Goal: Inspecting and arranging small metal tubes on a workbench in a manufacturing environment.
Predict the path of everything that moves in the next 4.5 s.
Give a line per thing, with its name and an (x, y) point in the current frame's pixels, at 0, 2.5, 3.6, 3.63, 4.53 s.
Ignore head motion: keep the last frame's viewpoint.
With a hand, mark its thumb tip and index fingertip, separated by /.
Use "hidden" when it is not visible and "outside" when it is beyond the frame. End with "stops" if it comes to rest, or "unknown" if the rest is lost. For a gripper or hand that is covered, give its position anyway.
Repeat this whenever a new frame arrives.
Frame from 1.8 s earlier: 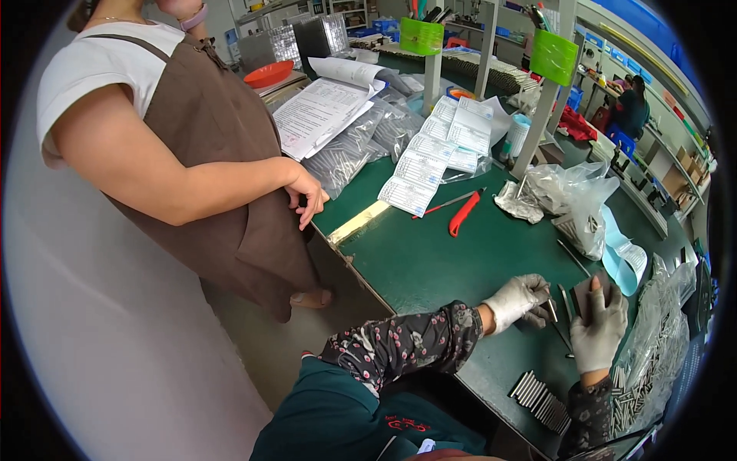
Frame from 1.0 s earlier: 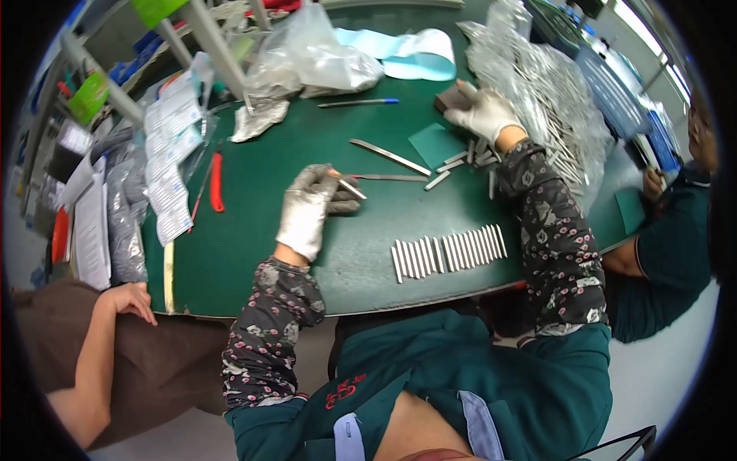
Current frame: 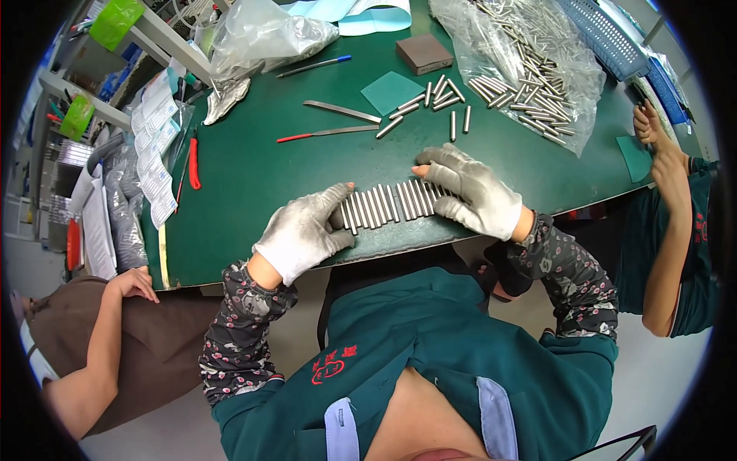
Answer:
bunch of small metal tubes: (394, 204) (372, 257) (320, 142) stops
left hand: (341, 239)/(345, 186) (401, 279)/(397, 270) (351, 149)/(334, 119) (352, 151)/(334, 120) (347, 157)/(327, 125)
right hand: (437, 207)/(422, 169) (368, 255)/(352, 193) (341, 150)/(334, 125) (341, 150)/(335, 126) (333, 150)/(329, 131)

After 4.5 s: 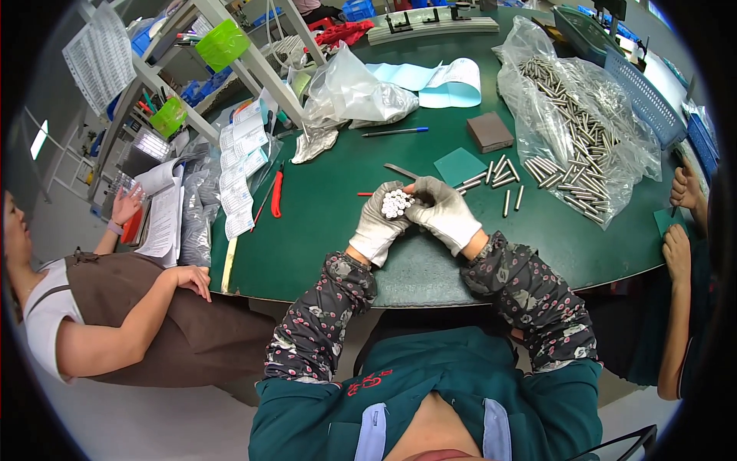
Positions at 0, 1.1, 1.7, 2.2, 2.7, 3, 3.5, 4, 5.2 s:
brown sanding block: (489, 131) (489, 131) (478, 128) (454, 124) (448, 146) (421, 187) (409, 196) (477, 139) (484, 141)
bunch of small metal tubes: (396, 203) (397, 202) (406, 203) (403, 200) (404, 202) (403, 202) (402, 203) (400, 204) (406, 216)
left hand: (416, 217)/(403, 187) (419, 216)/(407, 188) (422, 219)/(412, 189) (422, 215)/(414, 189) (423, 220)/(417, 190) (421, 223)/(416, 194) (420, 228)/(417, 198) (419, 226)/(413, 193) (366, 174)/(379, 170)
right hand: (406, 211)/(404, 193) (409, 211)/(405, 194) (459, 139)/(475, 125) (455, 152)/(455, 117) (443, 184)/(430, 153) (439, 197)/(422, 170) (430, 204)/(412, 174) (427, 175)/(446, 143) (400, 224)/(410, 219)

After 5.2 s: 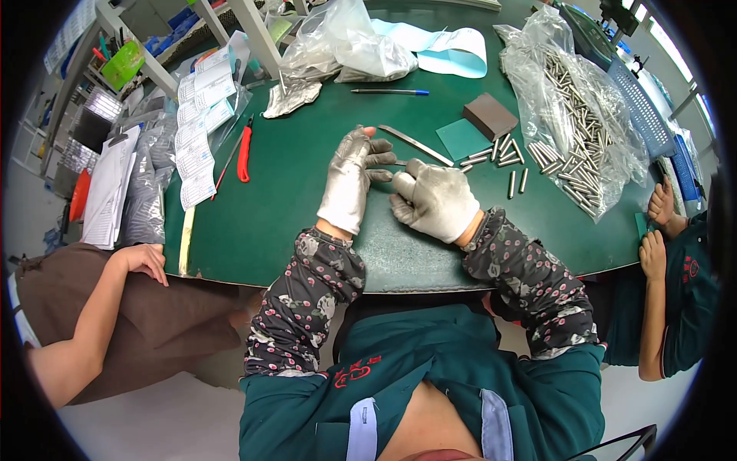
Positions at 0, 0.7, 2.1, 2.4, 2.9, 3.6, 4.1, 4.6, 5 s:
bunch of small metal tubes: (405, 188) (445, 177) (426, 156) (393, 155) (374, 152) (402, 187) (396, 183) (392, 180) (389, 178)
left hand: (363, 136)/(375, 132) (402, 178)/(396, 169) (457, 204)/(409, 122) (423, 159)/(406, 135) (388, 153)/(377, 140) (418, 189)/(413, 167) (410, 190)/(401, 165) (410, 187)/(402, 165) (418, 189)/(399, 157)
right hand: (398, 196)/(411, 191) (434, 173)/(438, 174) (437, 133)/(420, 136) (411, 143)/(398, 139) (407, 147)/(381, 139) (409, 152)/(392, 154) (406, 156)/(390, 157) (407, 154)/(387, 160) (404, 168)/(393, 159)

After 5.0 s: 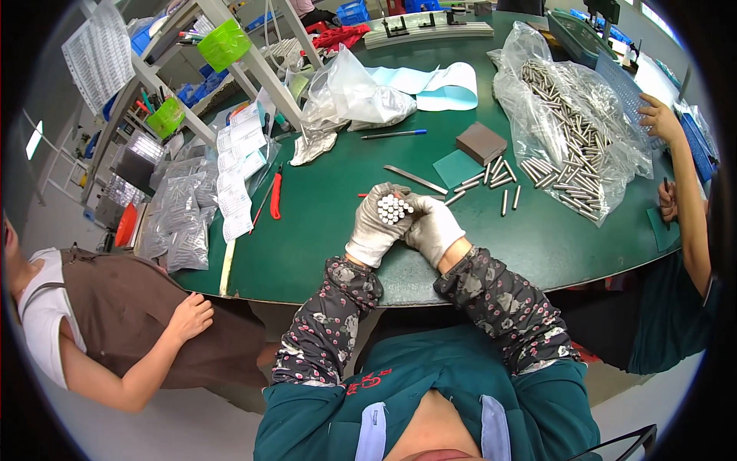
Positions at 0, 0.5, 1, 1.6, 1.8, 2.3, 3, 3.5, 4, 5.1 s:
bunch of small metal tubes: (391, 210) (390, 208) (390, 206) (395, 214) (386, 212) (406, 216) (414, 214) (413, 215) (414, 215) (407, 214)
single small metal tube: hidden hidden hidden (414, 222) (451, 193) (426, 186) (425, 198) (423, 198) (427, 197) (438, 173)
left hand: (418, 217)/(399, 191) (415, 216)/(396, 193) (412, 214)/(395, 191) (417, 225)/(400, 197) (407, 221)/(391, 196) (404, 219)/(409, 194) (404, 224)/(411, 206) stops
right hand: (404, 200)/(394, 193) (403, 201)/(389, 193) (403, 196)/(386, 195) (419, 211)/(425, 215) (442, 189)/(447, 187) (427, 190)/(431, 185) (432, 194)/(431, 191) (431, 198)/(427, 194) (431, 197)/(429, 193) (437, 180)/(436, 177)

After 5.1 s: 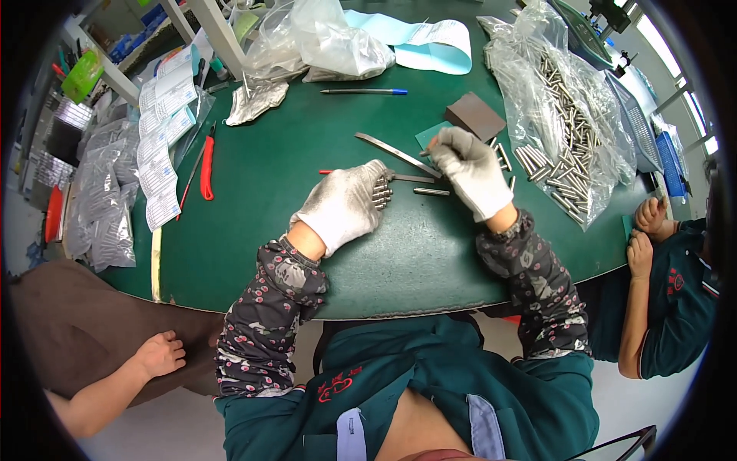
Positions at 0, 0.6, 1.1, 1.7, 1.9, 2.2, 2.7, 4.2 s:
bunch of small metal tubes: (380, 192) (352, 172) (353, 175) (357, 175) (359, 179) (367, 188) (362, 185) (317, 169)
single small metal tube: (428, 150) (388, 186) (388, 184) (389, 182) (385, 185) hidden hidden hidden
left hand: (376, 202)/(382, 181) (382, 188)/(366, 159) (385, 189)/(369, 160) (387, 188)/(369, 161) (387, 191)/(366, 161) (389, 201)/(373, 169) (386, 200)/(372, 161) (343, 167)/(318, 145)
right hand: (428, 158)/(425, 154) (393, 196)/(397, 185) (392, 192)/(396, 182) (391, 192)/(394, 179) (395, 193)/(392, 179) (397, 194)/(394, 185) (387, 185)/(387, 178) (362, 139)/(363, 136)

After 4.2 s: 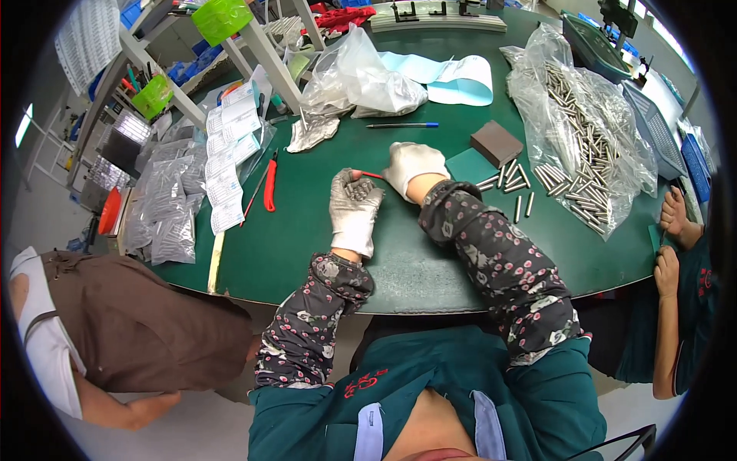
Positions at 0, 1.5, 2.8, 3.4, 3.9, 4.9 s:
bunch of small metal tubes: (359, 192) (382, 197) (398, 209) (392, 207) (395, 205) (385, 203)
left hand: (381, 191)/(361, 172) (404, 204)/(391, 170) (419, 216)/(386, 157) (414, 211)/(378, 157) (407, 211)/(379, 154) (413, 212)/(394, 182)
right hand: (397, 167)/(399, 165) (391, 195)/(398, 194) (404, 188)/(386, 186) (400, 186)/(383, 189) (402, 183)/(383, 185) (394, 190)/(383, 199)

